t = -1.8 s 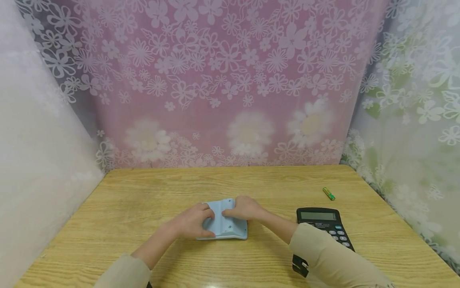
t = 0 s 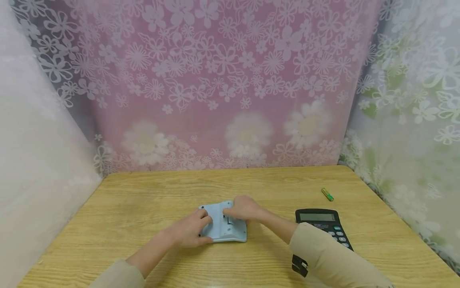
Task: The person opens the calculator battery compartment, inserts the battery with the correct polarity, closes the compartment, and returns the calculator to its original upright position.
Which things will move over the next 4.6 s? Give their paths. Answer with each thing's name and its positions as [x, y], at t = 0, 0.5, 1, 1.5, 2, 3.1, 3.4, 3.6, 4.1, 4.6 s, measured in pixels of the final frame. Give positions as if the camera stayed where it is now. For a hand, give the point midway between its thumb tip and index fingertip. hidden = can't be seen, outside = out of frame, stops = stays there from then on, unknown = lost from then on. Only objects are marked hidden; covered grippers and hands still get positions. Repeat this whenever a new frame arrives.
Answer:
light blue battery cover: [231, 219] [231, 219] [242, 206] [254, 206] [254, 210] [260, 214] stops
right hand: [236, 212] [238, 211] [251, 203] [265, 205] [265, 210] [269, 207] [282, 193] [293, 189] [320, 184] [331, 190]

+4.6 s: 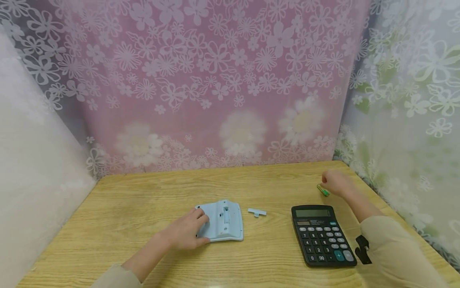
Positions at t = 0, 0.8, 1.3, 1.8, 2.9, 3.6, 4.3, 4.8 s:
green and gold battery: [323, 190] [321, 190] [322, 192] hidden [293, 189] [275, 192] [255, 201] [247, 202]
right hand: [326, 185] [331, 194] [330, 195] unknown

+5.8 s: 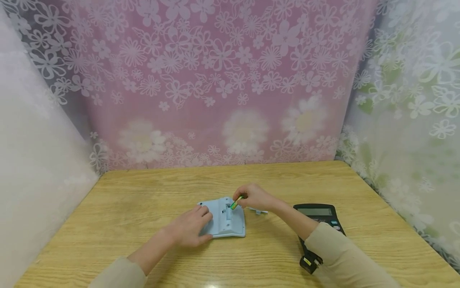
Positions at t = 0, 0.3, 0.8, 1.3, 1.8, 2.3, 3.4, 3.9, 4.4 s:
green and gold battery: [236, 203] [236, 204] [233, 206] [229, 211] stops

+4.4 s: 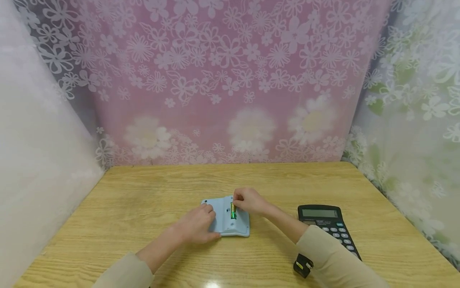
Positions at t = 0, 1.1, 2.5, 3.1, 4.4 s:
right hand: [238, 203] [239, 205] [239, 206] [240, 208] [259, 200]

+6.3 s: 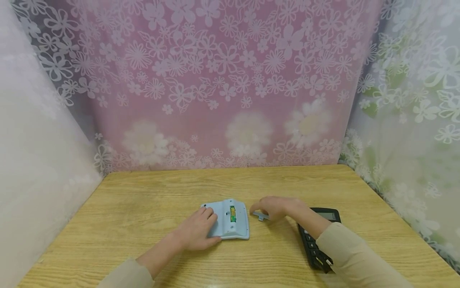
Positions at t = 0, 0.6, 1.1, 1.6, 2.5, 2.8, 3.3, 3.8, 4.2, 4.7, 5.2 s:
light blue battery cover: [261, 215] [261, 215] [257, 215] [254, 212] [241, 208] [237, 209] [234, 210] stops
right hand: [265, 214] [265, 216] [262, 216] [257, 211] [244, 207] [241, 208] [238, 211] stops

